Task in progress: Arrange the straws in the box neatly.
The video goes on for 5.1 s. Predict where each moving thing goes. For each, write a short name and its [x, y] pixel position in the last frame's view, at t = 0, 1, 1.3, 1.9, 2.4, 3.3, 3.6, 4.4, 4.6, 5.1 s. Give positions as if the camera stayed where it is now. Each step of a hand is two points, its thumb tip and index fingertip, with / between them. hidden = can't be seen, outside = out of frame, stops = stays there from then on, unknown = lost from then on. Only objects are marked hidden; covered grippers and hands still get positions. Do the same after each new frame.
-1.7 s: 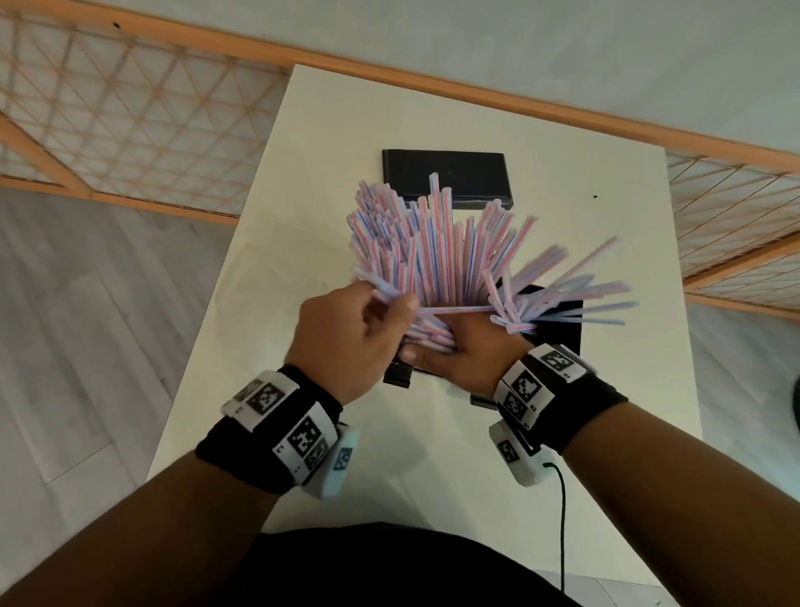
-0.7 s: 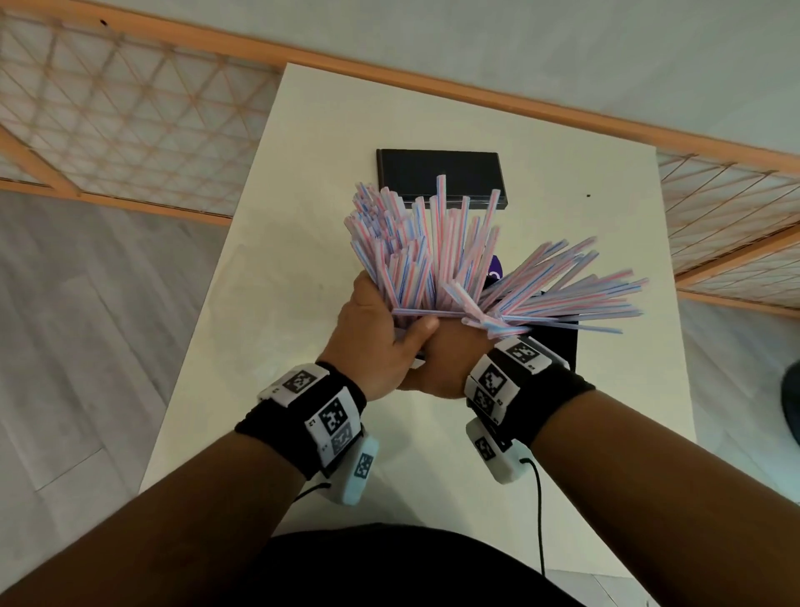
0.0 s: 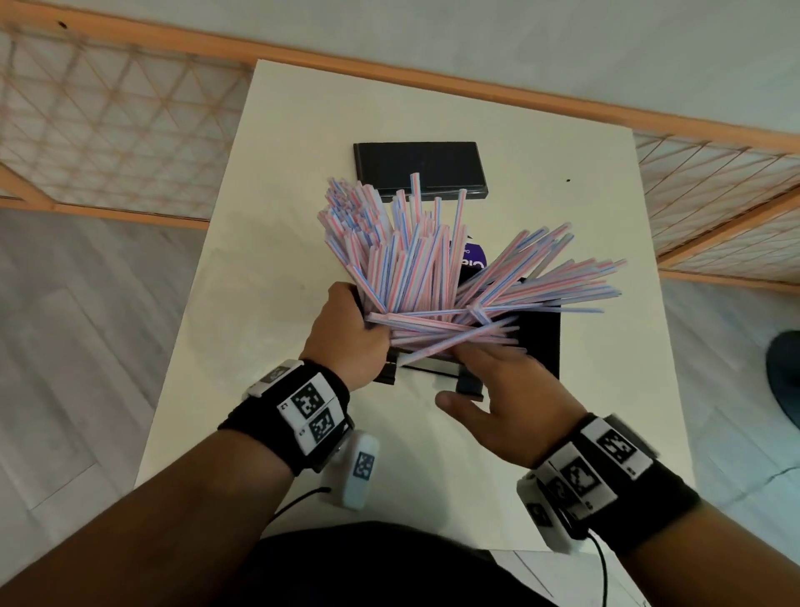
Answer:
bunch of pink and blue striped straws: [425, 270] [422, 267] [421, 262] [422, 265] [425, 268] [387, 259] [396, 267] [396, 263] stops
left hand: [392, 316]/[372, 306] [381, 282]/[386, 297] [373, 266]/[391, 264] [396, 273]/[383, 282] [399, 289]/[382, 289] [364, 250]/[374, 262] [389, 243]/[374, 238] [410, 265]/[376, 269] [419, 259]/[374, 274] [422, 261]/[376, 261]
right hand: [441, 393]/[448, 368] [441, 336]/[444, 339] [419, 342]/[428, 341] [403, 345]/[430, 332] [503, 295]/[510, 295] [429, 317]/[430, 269] [432, 352]/[477, 282] [430, 334]/[449, 350] [413, 334]/[417, 341] [417, 332]/[419, 323]

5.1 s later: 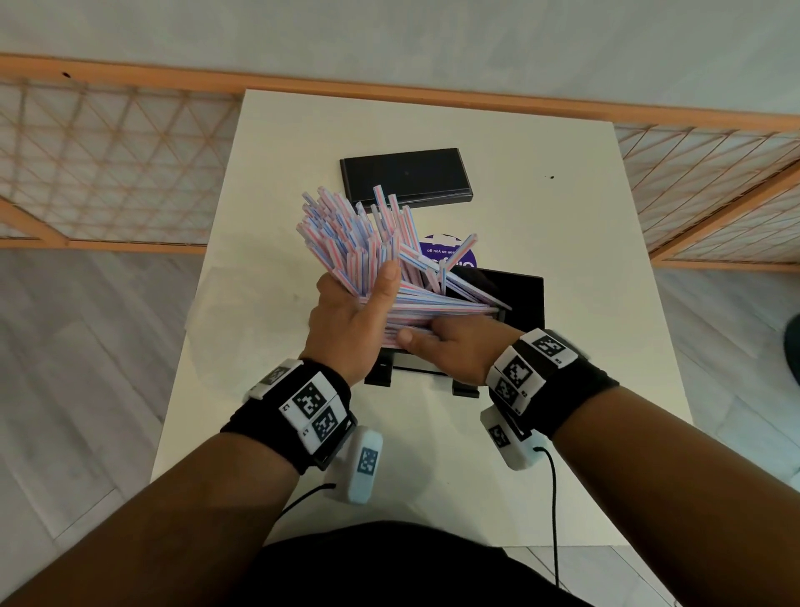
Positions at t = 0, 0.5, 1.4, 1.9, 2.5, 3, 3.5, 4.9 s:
bunch of pink and blue striped straws: [378, 263] [378, 263] [398, 250] [388, 261] [390, 265] [392, 264] [385, 261] [382, 244]
left hand: [395, 260]/[359, 266] [372, 256]/[355, 262] [406, 279]/[390, 242] [386, 270]/[364, 263] [357, 322]/[332, 313] [372, 342]/[364, 330] [380, 350]/[366, 321] [427, 282]/[424, 302]
right hand: [404, 332]/[408, 324] [371, 335]/[380, 309] [386, 325]/[397, 305] [384, 340]/[404, 315] [459, 338]/[476, 340] [450, 334]/[456, 310] [430, 331]/[439, 307] [390, 333]/[401, 321]

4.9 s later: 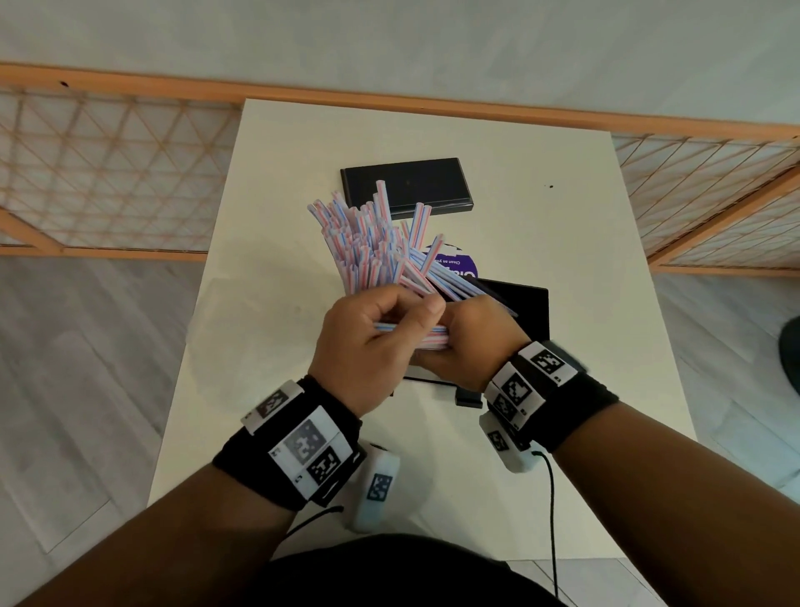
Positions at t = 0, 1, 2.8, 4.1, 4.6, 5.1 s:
bunch of pink and blue striped straws: [388, 259] [392, 269] [389, 262] [384, 251] [382, 247] [432, 297]
left hand: [435, 299]/[430, 317] [346, 266]/[351, 275] [507, 323]/[497, 322] [469, 258]/[459, 273] [487, 248]/[477, 273] [497, 189]/[481, 195]
right hand: [396, 348]/[406, 334] [407, 364]/[443, 352] [439, 326]/[416, 324] [477, 344]/[496, 287] [479, 329]/[496, 281] [450, 276]/[487, 306]

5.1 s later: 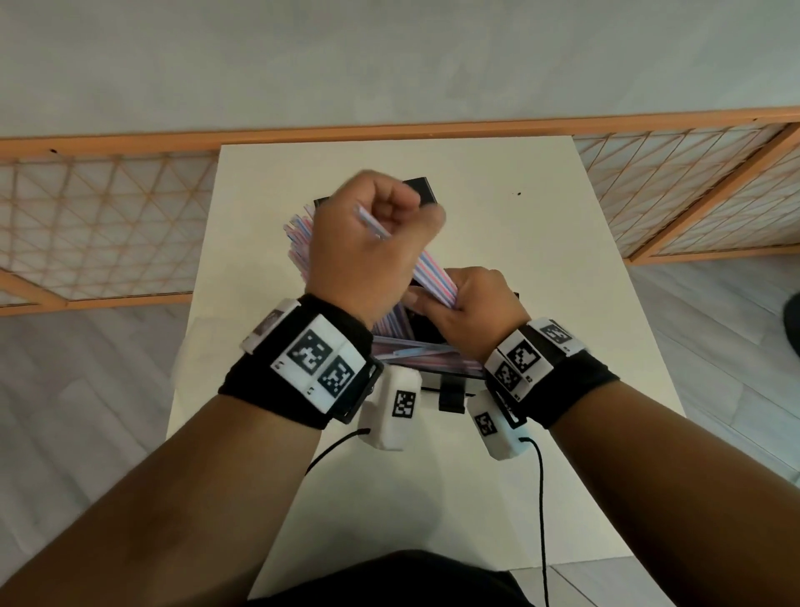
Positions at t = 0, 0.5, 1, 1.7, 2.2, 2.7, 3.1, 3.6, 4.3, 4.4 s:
bunch of pink and blue striped straws: [388, 313] [371, 287] [355, 285] [353, 267] [344, 288] stops
left hand: [429, 208]/[416, 215] [331, 236]/[364, 280] [330, 247]/[323, 252] [395, 299]/[383, 255] [360, 286]/[354, 270] [393, 330]/[376, 301] [383, 321]/[362, 299] [375, 311]/[345, 290] [344, 289]/[337, 274] [350, 292]/[341, 276]
right hand: [407, 291]/[445, 316] [395, 341]/[421, 345] [369, 359]/[401, 331] [363, 318]/[387, 264] [390, 356]/[423, 324] [369, 347]/[403, 318] [388, 343]/[421, 334] [381, 338]/[417, 334] [380, 358]/[402, 353] [374, 354]/[400, 348]

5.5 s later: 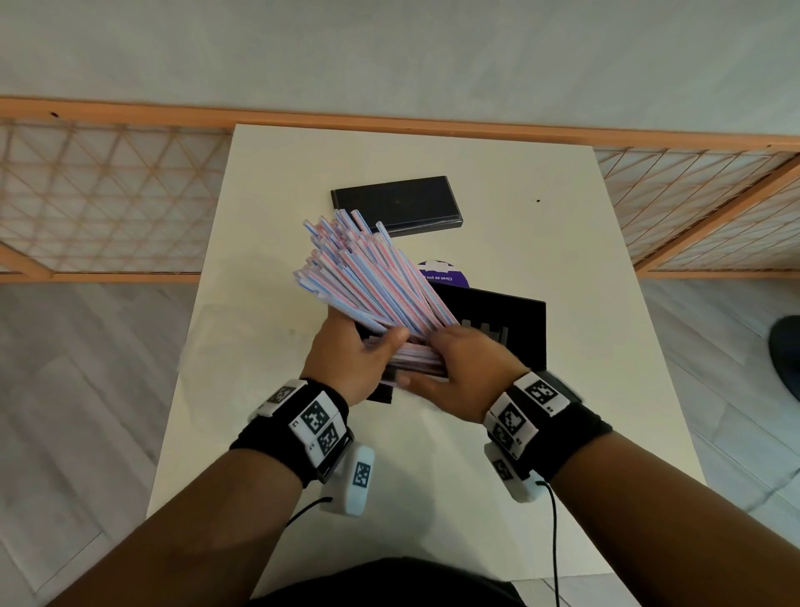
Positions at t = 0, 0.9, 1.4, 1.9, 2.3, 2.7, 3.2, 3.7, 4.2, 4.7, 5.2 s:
bunch of pink and blue striped straws: [375, 285] [378, 286] [376, 291] [380, 307] [379, 314] [381, 311] [389, 308] [390, 306] [388, 316] stops
left hand: [403, 328]/[386, 306] [422, 297]/[410, 301] [426, 318]/[434, 299] [342, 257]/[329, 282] [307, 262]/[341, 273] [322, 262]/[339, 281] [332, 273]/[326, 282] [338, 257]/[310, 273] [341, 272]/[332, 282] [320, 262]/[326, 276] [362, 283]/[361, 294]
right hand: [401, 379]/[425, 358] [408, 350]/[431, 328] [434, 342]/[420, 291] [434, 362]/[436, 346] [427, 360]/[425, 343] [404, 363]/[411, 337] [380, 368]/[398, 334] [370, 368]/[393, 344] [460, 338]/[465, 328] [415, 356]/[449, 323] [395, 358]/[414, 332]

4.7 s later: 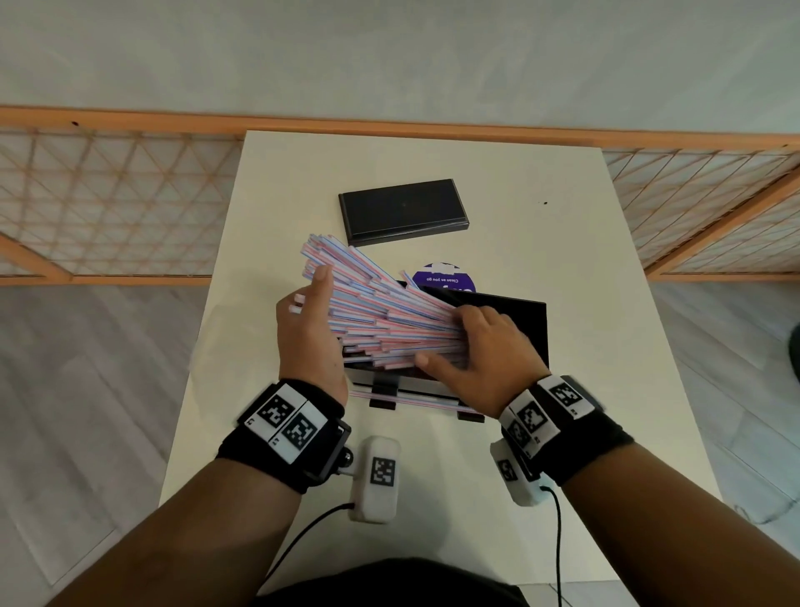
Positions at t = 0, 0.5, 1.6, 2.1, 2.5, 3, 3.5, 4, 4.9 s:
bunch of pink and blue striped straws: [385, 315] [389, 316] [393, 315] [360, 297] [359, 307] [404, 325] [396, 322] [393, 323] [410, 340]
left hand: [325, 263]/[331, 278] [365, 284]/[365, 295] [351, 266]/[329, 293] [329, 268]/[331, 280] [336, 274]/[340, 285] [357, 262]/[344, 269] [396, 275]/[379, 261] [385, 270]/[381, 273] [380, 291]/[374, 298]
right hand: [418, 356]/[453, 325] [398, 359]/[418, 333] [415, 365]/[447, 317] [351, 311]/[370, 310] [356, 280]/[358, 285] [453, 257]/[446, 253] [410, 362]/[436, 307] [395, 359]/[413, 312] [381, 376]/[398, 314]

